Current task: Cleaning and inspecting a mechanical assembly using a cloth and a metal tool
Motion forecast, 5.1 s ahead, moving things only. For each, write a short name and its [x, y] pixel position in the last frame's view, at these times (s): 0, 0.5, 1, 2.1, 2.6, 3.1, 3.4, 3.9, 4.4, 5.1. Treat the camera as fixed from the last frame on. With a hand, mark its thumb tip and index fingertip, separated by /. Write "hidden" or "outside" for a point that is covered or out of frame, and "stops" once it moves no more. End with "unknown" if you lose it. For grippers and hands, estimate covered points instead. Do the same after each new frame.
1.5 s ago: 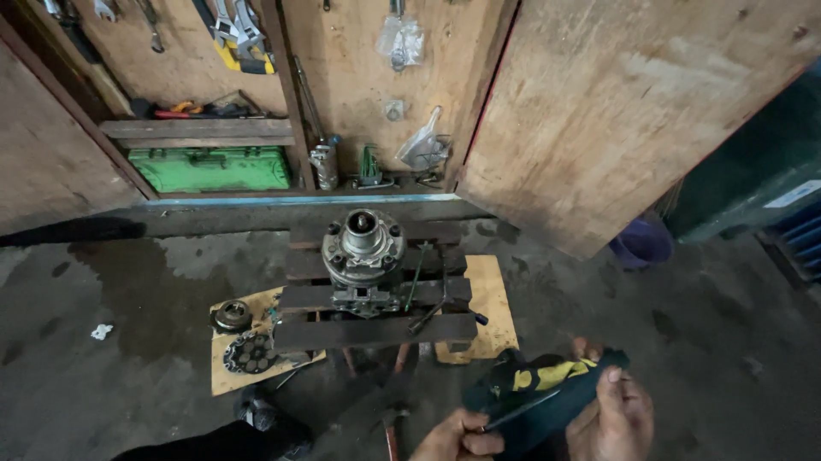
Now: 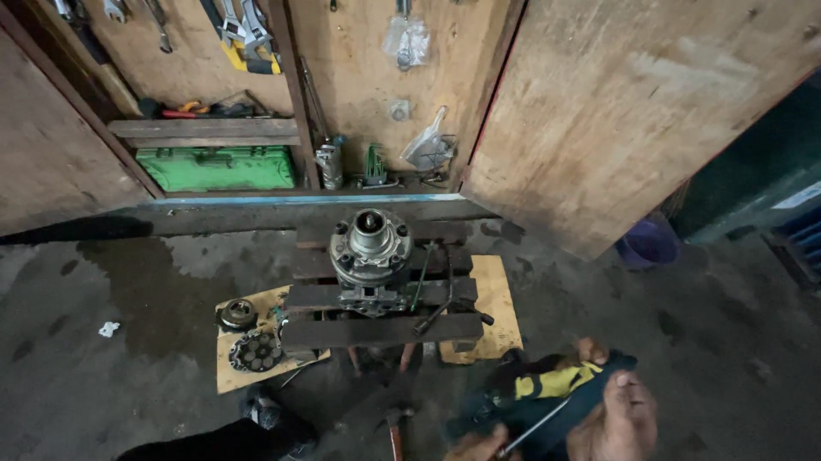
dark cloth with yellow print: [552, 400] [561, 402] [555, 411] [530, 393] stops
long thin metal bolt: [535, 426] [518, 421] [497, 414] [550, 337] [523, 348] [504, 290] [490, 238] [426, 208] [401, 205] [393, 217]
right hand: [619, 386]/[619, 408] [640, 376]/[617, 372] [610, 409]/[606, 405] [535, 364]/[518, 374] [515, 387]/[501, 388] [526, 323]/[510, 325] [503, 256]/[499, 248] [467, 202]/[461, 197] [419, 189]/[426, 180] [401, 222]/[404, 209]

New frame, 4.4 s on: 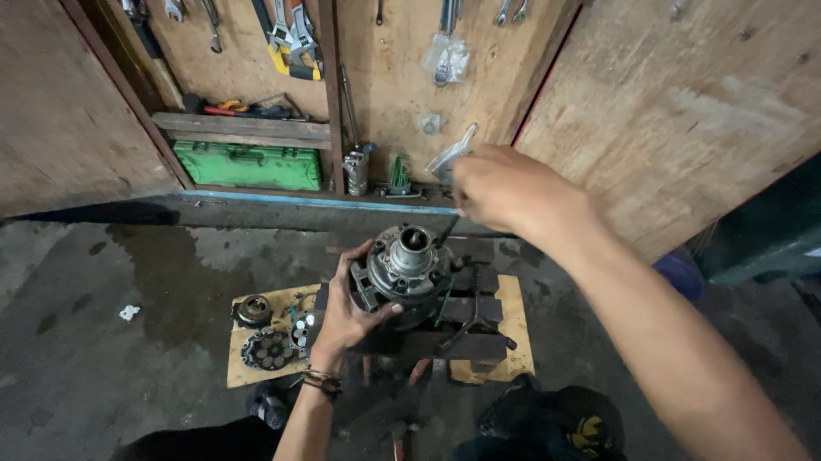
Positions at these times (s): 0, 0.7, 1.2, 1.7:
right hand: [469, 214]/[477, 205] [446, 244]/[449, 231] [458, 245]/[466, 239] [447, 217]/[471, 246]

